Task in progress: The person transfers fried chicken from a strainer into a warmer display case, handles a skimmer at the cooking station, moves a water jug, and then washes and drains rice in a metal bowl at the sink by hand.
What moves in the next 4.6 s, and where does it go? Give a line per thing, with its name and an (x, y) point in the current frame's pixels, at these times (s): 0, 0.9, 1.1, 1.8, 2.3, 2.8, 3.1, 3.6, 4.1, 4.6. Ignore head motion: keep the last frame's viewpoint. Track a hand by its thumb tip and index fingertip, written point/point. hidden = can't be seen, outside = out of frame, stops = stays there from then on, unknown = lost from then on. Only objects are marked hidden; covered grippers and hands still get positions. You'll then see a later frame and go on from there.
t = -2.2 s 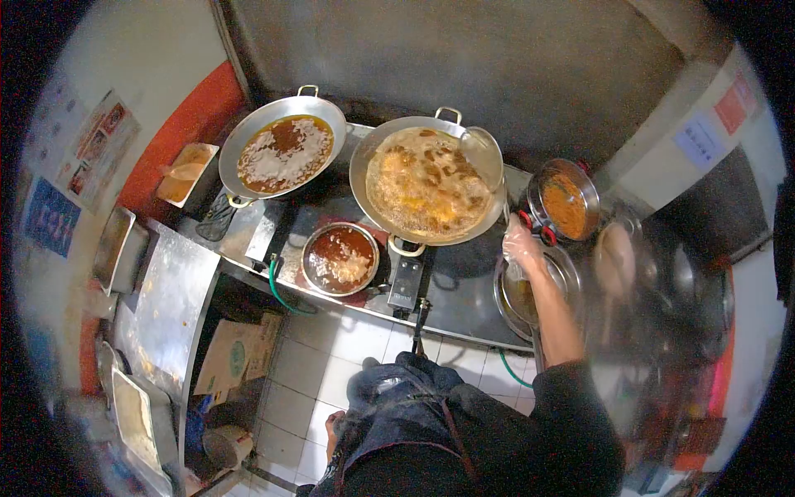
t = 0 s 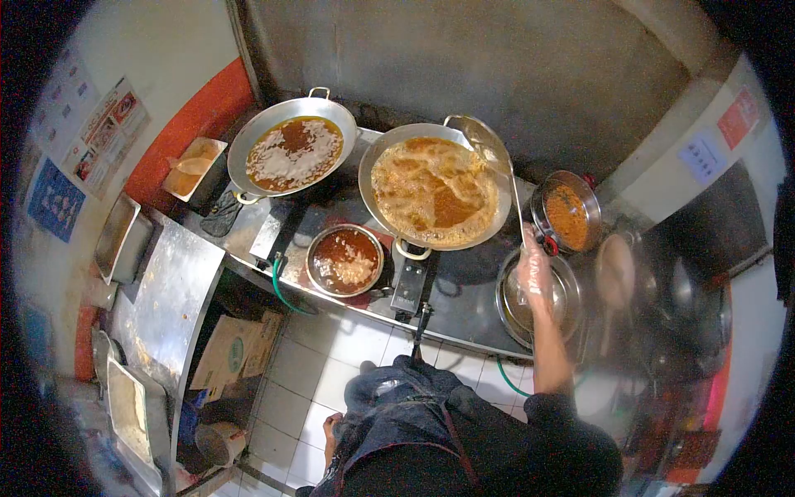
long-handled metal skimmer: (494, 159) (453, 176) (463, 185) (526, 341) hidden hidden hidden hidden hidden hidden
left hand: (339, 410)/(340, 411) (338, 408)/(340, 410) (329, 402)/(335, 403) (341, 444)/(343, 443) outside outside outside outside unknown
right hand: (526, 246)/(525, 225) (479, 266)/(478, 251) (471, 280)/(472, 266) (465, 364)/(441, 354) outside/(247, 492) outside outside outside unknown

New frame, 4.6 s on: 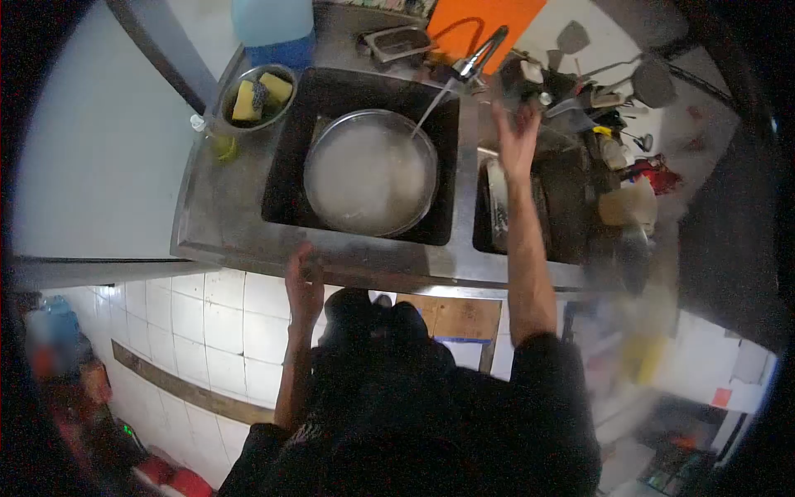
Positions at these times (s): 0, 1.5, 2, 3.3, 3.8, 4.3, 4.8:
translucent plastic jug: (627, 205) (627, 205) (627, 205) (539, 209) (507, 220) (591, 182) (615, 196)
flexible chrome faucet spout: (479, 56) (530, 67) (521, 68) stops
left hand: (318, 260)/(309, 243) (347, 230)/(329, 221) (371, 216)/(361, 207) (371, 215)/(356, 204) (364, 220)/(350, 208) (372, 217)/(358, 208) (372, 221)/(358, 212)
right hand: (500, 105)/(525, 99) (531, 95)/(540, 78) (571, 167)/(586, 157) (567, 185)/(565, 195) (536, 198)/(525, 201) (586, 203)/(585, 192) (602, 208)/(599, 203)

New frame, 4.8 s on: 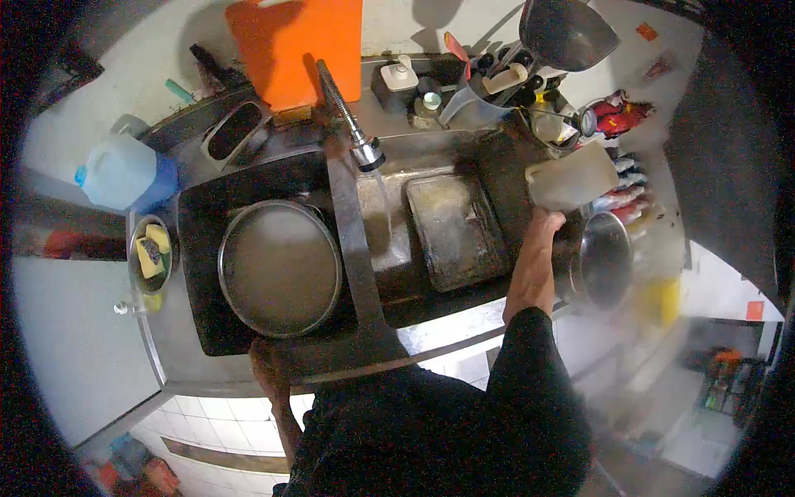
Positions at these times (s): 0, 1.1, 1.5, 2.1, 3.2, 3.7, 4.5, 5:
large metal bowl of rice: (280, 268) (280, 268) (280, 268) (280, 268) (294, 270) (300, 271) (277, 259) (279, 257)
left hand: (272, 345)/(261, 336) (266, 312)/(248, 299) (256, 278)/(255, 279) (273, 285)/(269, 278) (250, 299)/(250, 304) (273, 312)/(274, 319) (237, 305)/(257, 309) (244, 301)/(261, 307)
right hand: (557, 200)/(552, 192) (295, 271)/(299, 252) (294, 231)/(315, 229) (282, 284)/(279, 267) (332, 287)/(355, 282) (322, 297)/(327, 307) (318, 289)/(329, 295) (276, 290)/(281, 284)

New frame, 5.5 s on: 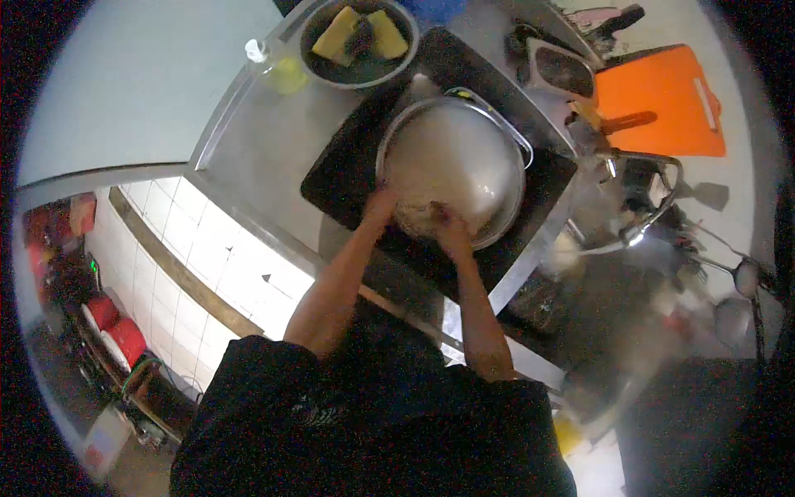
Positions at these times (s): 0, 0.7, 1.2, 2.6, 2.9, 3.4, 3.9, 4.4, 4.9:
large metal bowl of rice: (450, 173) (445, 174) (439, 186) (503, 303) (503, 304) (511, 306) stops
left hand: (399, 179)/(395, 181) (386, 191)/(377, 190) (360, 178)/(357, 174) (447, 293)/(446, 285) (449, 292)/(446, 285) (458, 276)/(446, 273) (457, 271)/(444, 269) (469, 265)/(464, 246) (471, 265)/(469, 245)
right hand: (432, 210)/(433, 205) (513, 172)/(513, 179) (515, 219)/(516, 227) (537, 280)/(547, 271) (516, 278)/(524, 262) (534, 250)/(545, 235) (463, 275)/(472, 265) (479, 324)/(498, 295) (507, 291)/(517, 275)

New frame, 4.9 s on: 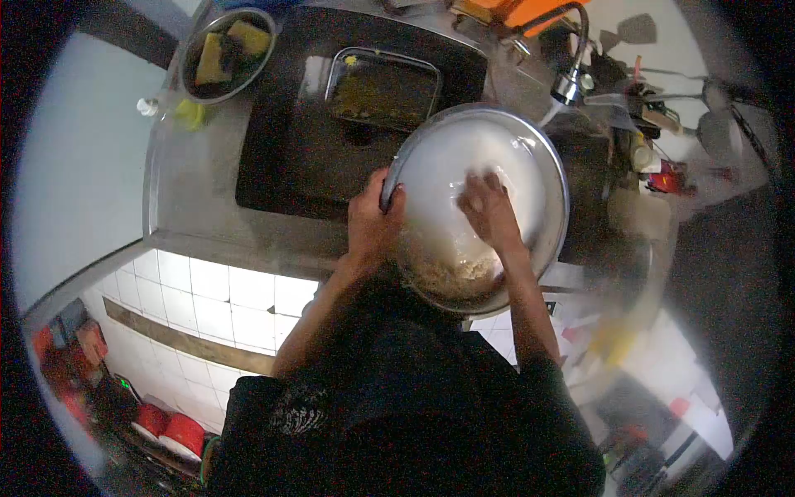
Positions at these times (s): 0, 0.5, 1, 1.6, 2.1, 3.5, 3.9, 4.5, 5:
large metal bowl of rice: (476, 210) (475, 208) (475, 207) (477, 208) (482, 208) (507, 254) (505, 256) (464, 203) (464, 203)
left hand: (403, 187)/(393, 169) (400, 183)/(391, 167) (400, 184)/(390, 168) (405, 189)/(391, 162) (411, 170)/(400, 143) unknown
right hand: (468, 202)/(470, 183) (432, 284)/(422, 276) (444, 223)/(434, 218) (452, 171)/(460, 149) (461, 240)/(471, 209) (490, 276)/(502, 259) (487, 277)/(493, 269) (493, 204)/(497, 189) (438, 190)/(455, 171)

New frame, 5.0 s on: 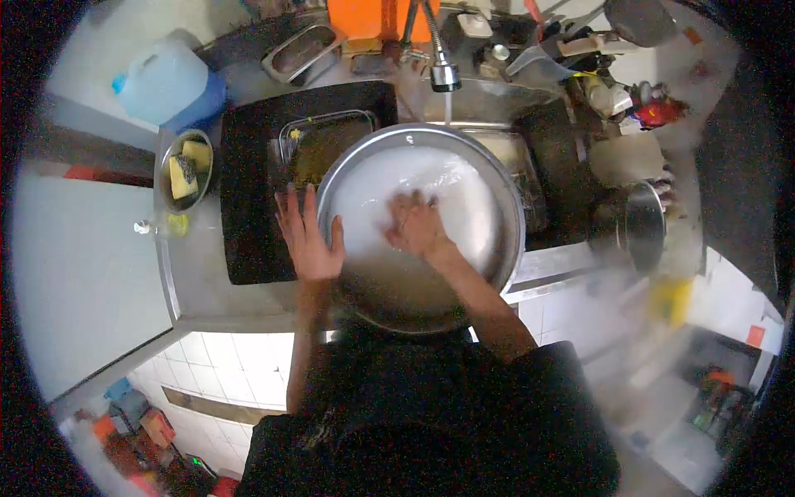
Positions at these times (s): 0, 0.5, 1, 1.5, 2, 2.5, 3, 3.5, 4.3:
flexible chrome faucet spout: (435, 40) (435, 40) (435, 40) (435, 40) (435, 40) (435, 40) (395, 40) (387, 31) (387, 31)
left hand: (335, 212)/(312, 186) (393, 226)/(355, 211) (405, 242)/(382, 235) (379, 208)/(379, 214) (402, 185)/(386, 175) (413, 234)/(399, 205) (421, 240)/(413, 222) (417, 237)/(411, 214) (403, 250)/(394, 210)
right hand: (390, 225)/(403, 201) (447, 207)/(463, 184) (438, 222)/(432, 207) (452, 205)/(452, 200) (403, 193)/(413, 179) (431, 226)/(427, 205) (382, 57)/(399, 58) (383, 56)/(380, 65) (418, 243)/(415, 206)

